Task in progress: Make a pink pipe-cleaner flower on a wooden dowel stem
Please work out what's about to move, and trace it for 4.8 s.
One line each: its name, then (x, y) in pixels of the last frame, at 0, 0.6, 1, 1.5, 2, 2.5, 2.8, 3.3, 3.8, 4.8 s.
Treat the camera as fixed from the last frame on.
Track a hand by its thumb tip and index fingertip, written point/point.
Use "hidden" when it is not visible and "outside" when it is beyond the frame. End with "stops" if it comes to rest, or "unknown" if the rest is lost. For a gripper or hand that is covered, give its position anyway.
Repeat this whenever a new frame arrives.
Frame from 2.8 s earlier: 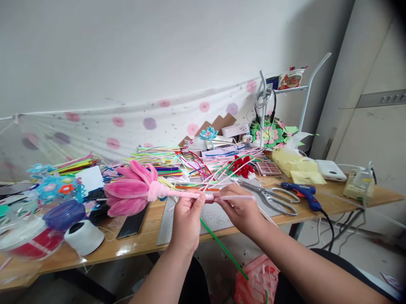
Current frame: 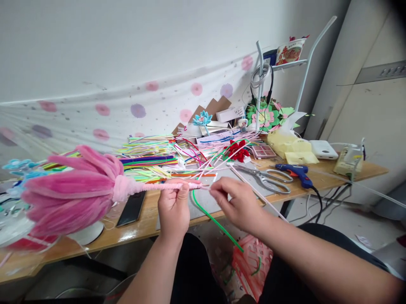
pink pipe-cleaner flower on a dowel stem: (113, 189) (121, 178) (110, 194) (148, 166) (113, 200) (113, 202) (120, 197) (133, 158) (145, 151) (167, 129)
left hand: (190, 183)/(188, 183) (194, 187)/(192, 187) (190, 184)/(190, 186) (198, 177)/(195, 181) (188, 178)/(187, 179) (185, 180)/(184, 181) (187, 178)/(185, 180) (194, 175)/(190, 176) (199, 173)/(194, 175) (206, 160)/(203, 164)
right hand: (212, 192)/(211, 198) (216, 189)/(213, 194) (208, 194)/(211, 204) (223, 184)/(221, 190) (211, 182)/(207, 181) (211, 181)/(207, 178) (214, 179)/(207, 178) (209, 184)/(212, 193) (209, 187)/(212, 194) (211, 178)/(208, 188)

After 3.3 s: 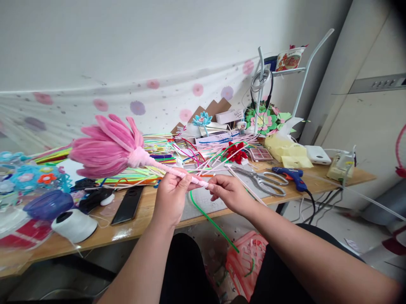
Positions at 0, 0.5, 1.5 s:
pink pipe-cleaner flower on a dowel stem: (133, 155) (146, 149) (169, 127)
left hand: (194, 174)/(189, 175) (199, 172)/(194, 174) (206, 160)/(203, 164)

